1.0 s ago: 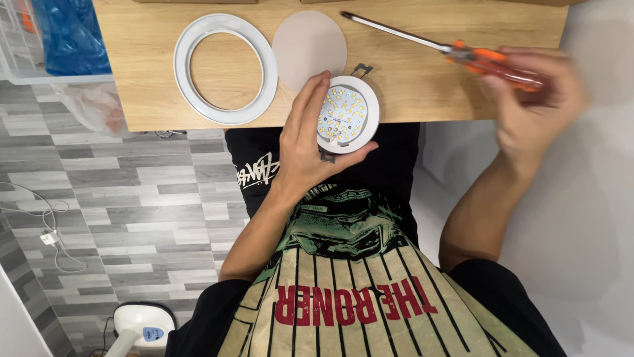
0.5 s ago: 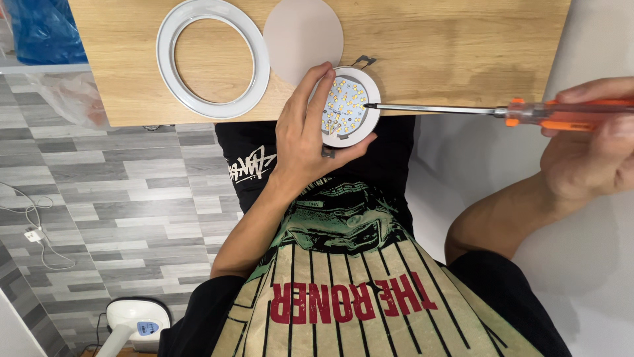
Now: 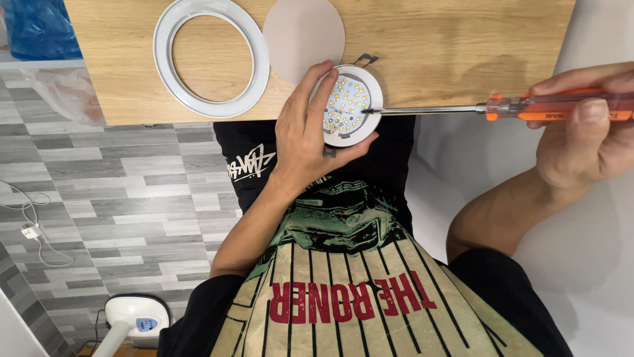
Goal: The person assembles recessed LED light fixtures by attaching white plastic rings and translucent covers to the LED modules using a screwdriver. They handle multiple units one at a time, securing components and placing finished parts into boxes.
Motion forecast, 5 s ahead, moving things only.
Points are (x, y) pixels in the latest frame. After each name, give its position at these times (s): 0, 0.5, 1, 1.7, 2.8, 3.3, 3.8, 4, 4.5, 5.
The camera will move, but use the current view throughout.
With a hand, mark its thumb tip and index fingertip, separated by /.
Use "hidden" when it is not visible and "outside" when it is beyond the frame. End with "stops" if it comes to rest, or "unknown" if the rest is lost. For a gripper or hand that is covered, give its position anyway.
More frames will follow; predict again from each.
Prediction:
orange-handled screwdriver: (505, 108) (501, 123) (435, 145) (489, 81) (437, 90) (435, 88) (464, 72) (445, 83) (429, 86) (390, 135)
right hand: (608, 92)/(605, 81) (570, 122)/(597, 100) (480, 195)/(459, 171) (606, 48)/(586, 43) (425, 110)/(503, 21) (449, 100)/(511, 30) (446, 60)/(476, 47) (435, 77)/(590, 16) (422, 101)/(554, 22) (343, 162)/(422, 119)

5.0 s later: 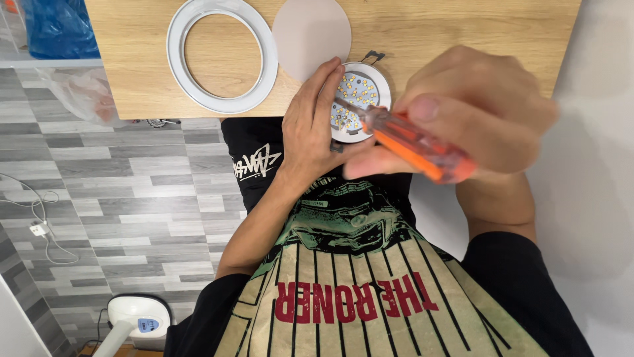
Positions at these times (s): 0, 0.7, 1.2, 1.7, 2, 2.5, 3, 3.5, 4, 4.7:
round LED light module with wired driver: (357, 101) (357, 105) (354, 166) (346, 146) (340, 126) (334, 135) (310, 109) (228, 52) (252, 85) (334, 123)
orange-handled screwdriver: (391, 130) (493, 123) (426, 152) (409, 134) (400, 119) (391, 126) (366, 161) (355, 168) (416, 157) (403, 131)
left hand: (376, 129)/(341, 75) (384, 135)/(344, 79) (336, 200)/(361, 121) (309, 179)/(330, 111) (304, 152)/(283, 97) (309, 161)/(293, 116) (241, 119)/(254, 59) (173, 116)/(149, 40) (225, 135)/(190, 70) (367, 166)/(345, 107)
right hand: (346, 157)/(422, 112) (514, 147)/(493, 101) (383, 185)/(392, 119) (363, 159)/(389, 126) (360, 131)/(379, 124) (358, 139)/(367, 128) (345, 194)/(336, 142) (334, 200)/(323, 172) (395, 190)/(373, 151) (366, 134)/(383, 88)

